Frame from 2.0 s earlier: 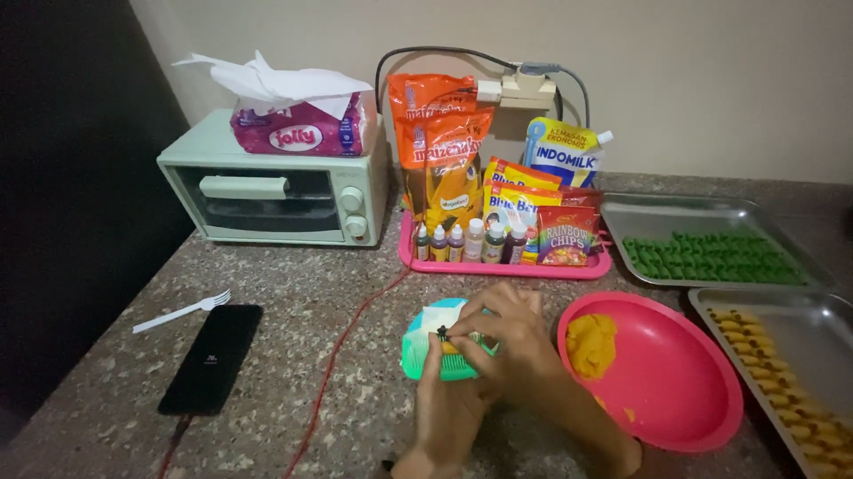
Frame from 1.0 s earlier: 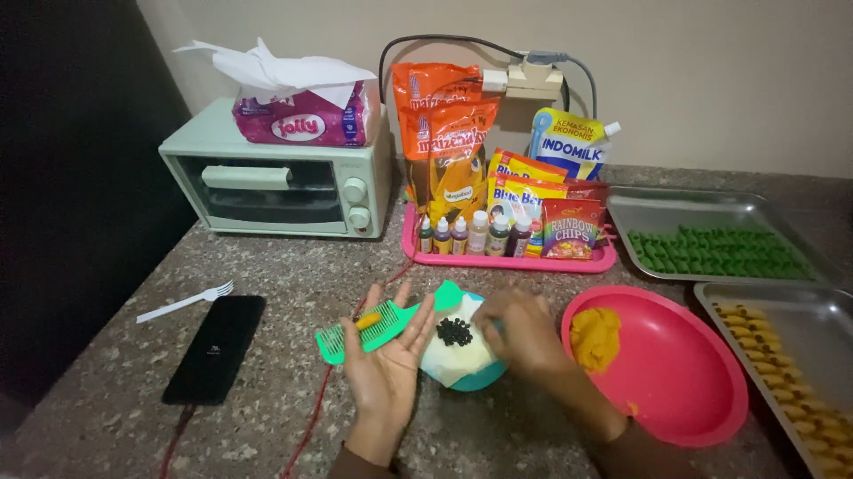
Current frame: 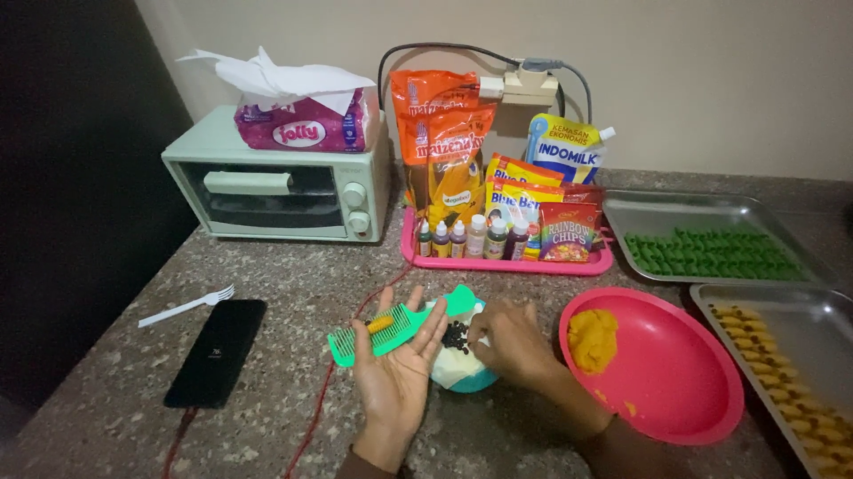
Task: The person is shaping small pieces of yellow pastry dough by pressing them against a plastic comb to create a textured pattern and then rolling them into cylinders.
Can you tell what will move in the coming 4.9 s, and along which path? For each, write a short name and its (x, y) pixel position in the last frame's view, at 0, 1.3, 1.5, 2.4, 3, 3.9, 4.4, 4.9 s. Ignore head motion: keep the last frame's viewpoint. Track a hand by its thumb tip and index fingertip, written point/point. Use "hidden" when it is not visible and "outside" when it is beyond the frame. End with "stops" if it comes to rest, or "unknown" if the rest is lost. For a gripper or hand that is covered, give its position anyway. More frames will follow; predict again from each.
green plastic comb: (400, 325) (462, 346) (463, 346) (616, 369) (785, 415) (786, 404) (782, 402) (719, 365)
small yellow dough roll: (380, 323) (445, 337) (448, 337) (604, 357) outside outside outside outside
left hand: (353, 321)/(388, 286) (421, 333)/(473, 316) (423, 331)/(482, 315) (570, 344)/(617, 344) (725, 376)/(794, 374) (721, 363)/(790, 357) (718, 363)/(787, 355) (656, 337)/(725, 319)
right hand: (482, 345)/(480, 347) (444, 354)/(433, 332) (447, 355)/(435, 335) (622, 380)/(611, 356) outside outside outside outside

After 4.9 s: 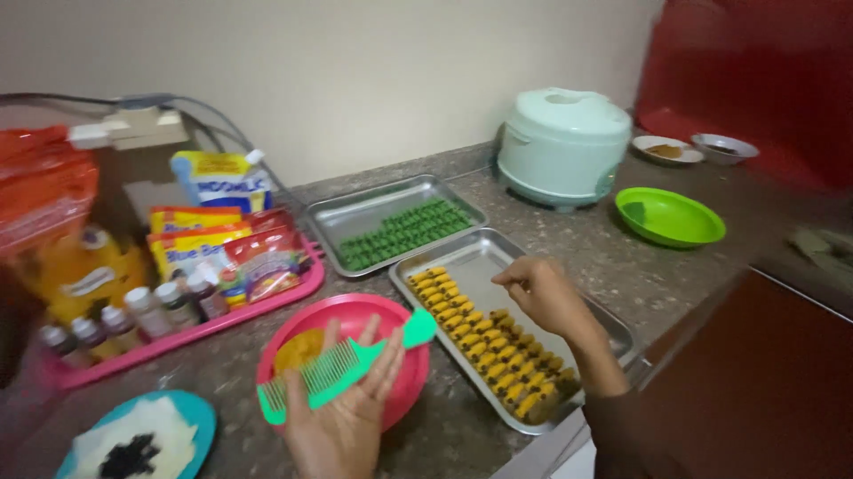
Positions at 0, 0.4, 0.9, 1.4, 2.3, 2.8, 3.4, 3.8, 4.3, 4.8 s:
green plastic comb: (346, 366) (225, 347) (248, 324) (255, 326) (254, 324) (249, 328) (271, 321) stops
small lump of yellow dough: hidden hidden hidden hidden hidden (330, 350) (270, 362) stops
left hand: (286, 367)/(337, 321) (143, 371)/(199, 303) (186, 333)/(234, 297) (197, 330)/(242, 296) (196, 330)/(242, 297) (191, 331)/(238, 295) (223, 324)/(263, 286) (219, 326)/(256, 295) stops
right hand: (513, 289)/(497, 283) (380, 335)/(367, 326) (327, 362)/(303, 335) (337, 366)/(302, 350) (339, 385)/(310, 389) (346, 361)/(322, 354) (300, 405)/(262, 385) (354, 377)/(317, 346) (362, 385)/(320, 370) (351, 390)/(316, 410)

